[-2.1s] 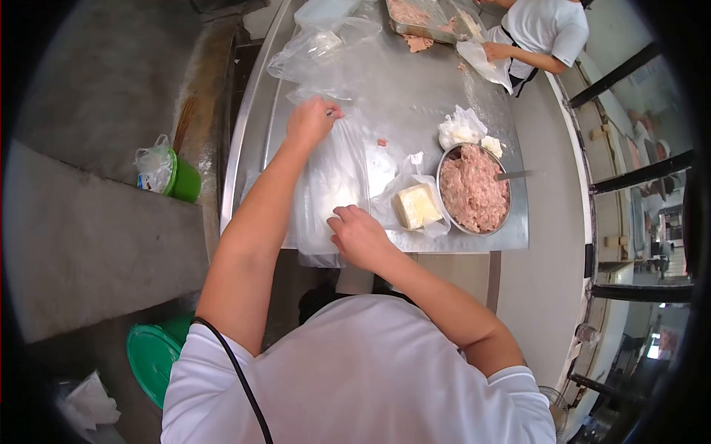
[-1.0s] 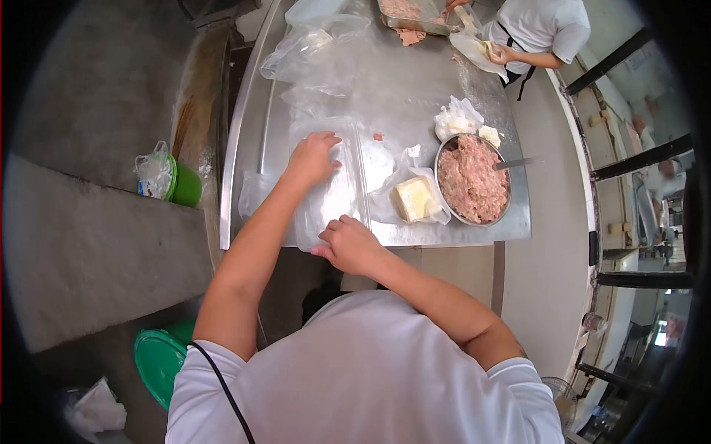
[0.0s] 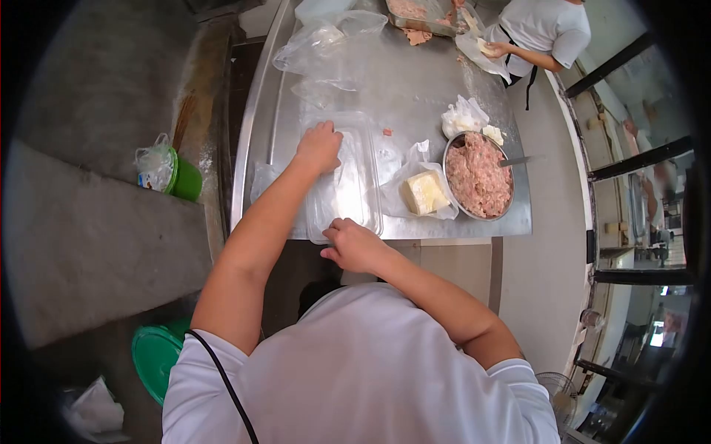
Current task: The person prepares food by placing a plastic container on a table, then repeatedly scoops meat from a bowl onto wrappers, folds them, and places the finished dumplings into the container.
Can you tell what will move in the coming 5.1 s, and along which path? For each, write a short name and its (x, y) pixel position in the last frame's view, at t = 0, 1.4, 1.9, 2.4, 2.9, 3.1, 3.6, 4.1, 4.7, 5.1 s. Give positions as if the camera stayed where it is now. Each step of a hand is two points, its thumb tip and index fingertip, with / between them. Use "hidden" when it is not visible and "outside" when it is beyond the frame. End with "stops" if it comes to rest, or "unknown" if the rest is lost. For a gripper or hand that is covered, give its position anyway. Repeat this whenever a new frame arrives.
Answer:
flat metal spreading knife: (518, 161) (518, 161) (518, 161) (518, 161) (518, 161) (518, 161) (518, 161) (510, 161) (525, 169) (520, 193)
square dumpling wrapper: hidden hidden hidden hidden hidden hidden (434, 193) (428, 201) (472, 227) (469, 230)
left hand: (334, 161)/(335, 143) (350, 209)/(348, 201) (444, 212)/(442, 198) (440, 210)/(440, 196) (440, 210)/(439, 200) (441, 204)/(439, 199) (439, 205)/(437, 203) (423, 193)/(421, 188) (473, 220)/(471, 214) (473, 222)/(470, 213)
right hand: (326, 254)/(329, 238) (404, 242)/(402, 236) (452, 236)/(456, 213) (443, 238)/(444, 236) (455, 249)/(456, 239) (468, 245)/(469, 238) (530, 199)/(529, 193) (527, 158)/(525, 154) (554, 185)/(548, 181) (547, 218)/(542, 208)

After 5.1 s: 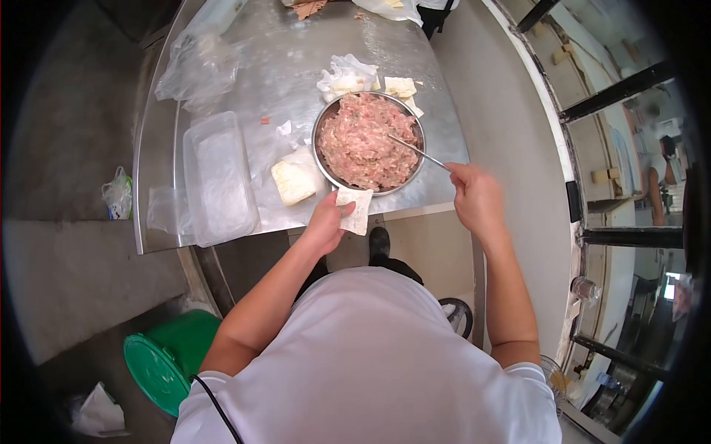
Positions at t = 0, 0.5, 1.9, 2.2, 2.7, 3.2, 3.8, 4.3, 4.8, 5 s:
flat metal spreading knife: (421, 152) (409, 196) (382, 199) (386, 193) (382, 199) (363, 205) (354, 200) (348, 204) (348, 174) (326, 174)
square dumpling wrapper: (353, 210) (342, 217) (327, 178) (312, 188) (310, 202) (321, 193) (315, 173) (304, 199) (325, 208) (321, 216)
left hand: (354, 200)/(357, 189) (341, 210)/(347, 203) (307, 170)/(324, 162) (291, 173)/(313, 165) (290, 186)/(313, 180) (296, 173)/(324, 170) (289, 171)/(316, 162) (328, 212)/(319, 201) (354, 218)/(345, 213) (349, 227)/(339, 224)
right hand: (458, 179)/(449, 167) (445, 210)/(432, 198) (426, 229)/(411, 207) (425, 217)/(409, 199) (409, 210)/(401, 204) (410, 231)/(389, 209) (378, 224)/(365, 205) (403, 219)/(382, 202) (350, 215)/(351, 213) (343, 213)/(343, 214)

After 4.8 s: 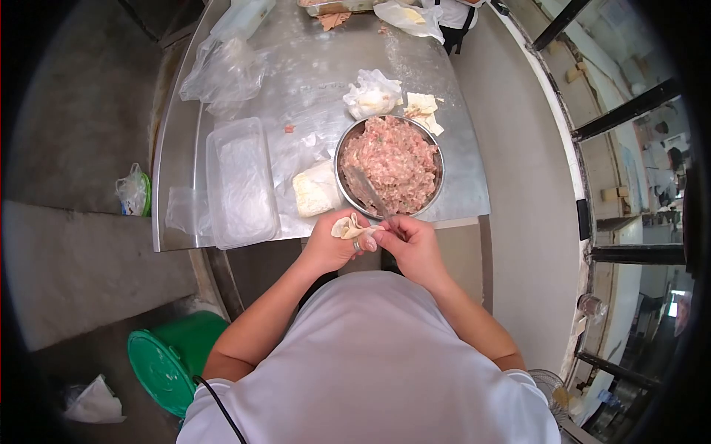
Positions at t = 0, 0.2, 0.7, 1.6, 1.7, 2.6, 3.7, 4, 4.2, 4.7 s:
flat metal spreading knife: (372, 194) (351, 193) (354, 181) (311, 203) (304, 207) (312, 195) (380, 193) (381, 192) (380, 195) (405, 188)
square dumpling wrapper: (351, 228) (346, 235) (285, 222) (216, 215) (223, 217) (223, 237) stops
square dumpling wrapper: hidden hidden hidden hidden hidden hidden hidden hidden (316, 189) (302, 203)
left hand: (378, 239)/(368, 232) (372, 246)/(362, 242) (308, 206)/(314, 221) (224, 221)/(218, 212) (220, 230)/(221, 219) (218, 238)/(217, 236) (317, 205)/(317, 199) (320, 204)/(321, 199) (318, 201)/(320, 194) (285, 190)/(298, 183)
right hand: (374, 235)/(374, 233) (367, 233)/(366, 233) (365, 219)/(363, 217) (327, 238)/(327, 236) (321, 240)/(320, 237) (326, 233)/(325, 228) (399, 229)/(397, 225) (402, 229)/(400, 225) (401, 231)/(398, 227) (423, 222)/(417, 216)

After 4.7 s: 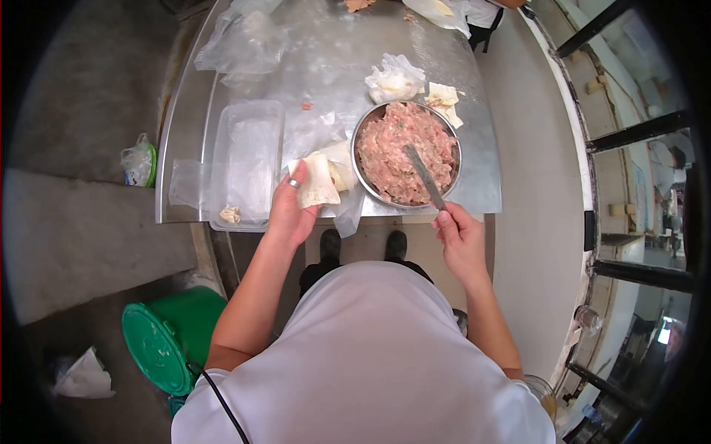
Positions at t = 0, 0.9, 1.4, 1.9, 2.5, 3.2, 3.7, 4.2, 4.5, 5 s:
flat metal spreading knife: (424, 176) (426, 204) (402, 205) (390, 204) (426, 204) (413, 205) (393, 217) (376, 214) (378, 211) (389, 227)
square dumpling wrapper: (317, 181) (360, 221) (376, 215) (359, 204) (352, 204) (353, 207) (353, 197) (350, 195) (357, 194) (351, 215)
left hand: (301, 166)/(314, 161) (349, 206)/(360, 200) (354, 197)/(371, 192) (337, 188)/(361, 177) (332, 186)/(353, 180) (338, 193)/(359, 187) (332, 183)/(355, 178) (323, 178)/(349, 175) (325, 178)/(353, 171) (368, 229)/(358, 217)
right hand: (440, 213)/(434, 206) (455, 226)/(452, 218) (432, 228)/(422, 214) (430, 243)/(419, 218) (458, 229)/(448, 213) (440, 220)/(430, 211) (431, 248)/(416, 227) (421, 248)/(403, 224) (412, 242)/(401, 225) (436, 241)/(418, 228)

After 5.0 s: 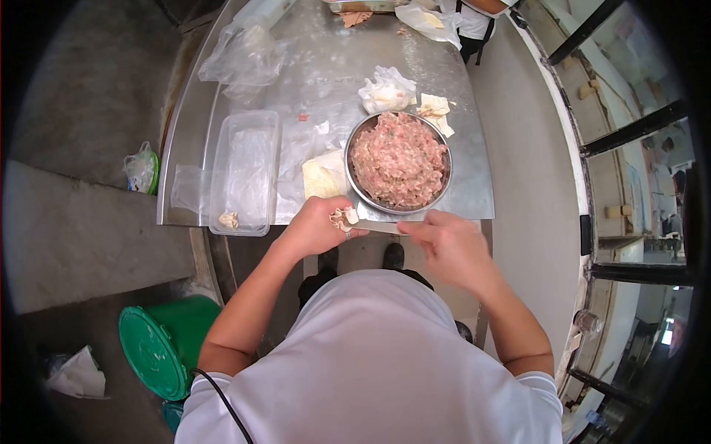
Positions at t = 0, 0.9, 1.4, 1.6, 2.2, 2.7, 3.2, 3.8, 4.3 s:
flat metal spreading knife: (378, 226) (363, 175) (305, 191) (299, 194) (279, 190) (269, 170) (304, 182) (369, 185) (391, 206)
square dumpling wrapper: (343, 218) (317, 217) (216, 184) (231, 198) (232, 210) stops
left hand: (359, 231)/(349, 219) (333, 215)/(333, 226) (224, 187)/(216, 190) (218, 204)/(221, 199) (216, 204)/(219, 204) (168, 148)/(166, 136) (255, 283)/(252, 273) (330, 195)/(324, 184) (328, 190)/(328, 180)
right hand: (424, 240)/(406, 227) (359, 216)/(360, 217) (311, 226)/(315, 229) (302, 229)/(306, 231) (287, 220)/(292, 224) (273, 204)/(280, 210) (315, 215)/(323, 226) (366, 224)/(366, 229) (384, 241)/(381, 247)

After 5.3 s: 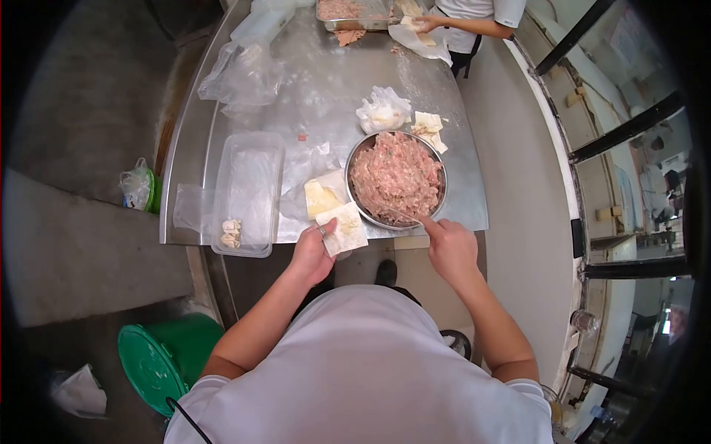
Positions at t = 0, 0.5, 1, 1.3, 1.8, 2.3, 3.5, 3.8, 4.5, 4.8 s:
flat metal spreading knife: (404, 214) (397, 218) (399, 220) (397, 224) (395, 229) (392, 221) (373, 242) (365, 238) (333, 246) (330, 221)
square dumpling wrapper: (342, 229) (348, 246) (347, 243) (353, 238) (344, 224) (345, 239) (354, 229) (348, 225) (304, 239) (295, 240)
left hand: (333, 219)/(342, 211) (334, 233)/(349, 232) (333, 231)/(347, 228) (340, 226)/(354, 223) (325, 214)/(339, 206) (328, 225)/(348, 220) (335, 218)/(352, 212) (325, 206)/(348, 204) (322, 253)/(309, 243) (319, 247)/(308, 248)
right hand: (436, 238)/(425, 220) (423, 235)/(415, 224) (425, 234)/(419, 227) (420, 237)/(415, 230) (435, 259)/(421, 238) (421, 236)/(412, 226) (417, 264)/(398, 242) (407, 261)/(387, 241) (382, 255)/(357, 243) (345, 254)/(342, 245)

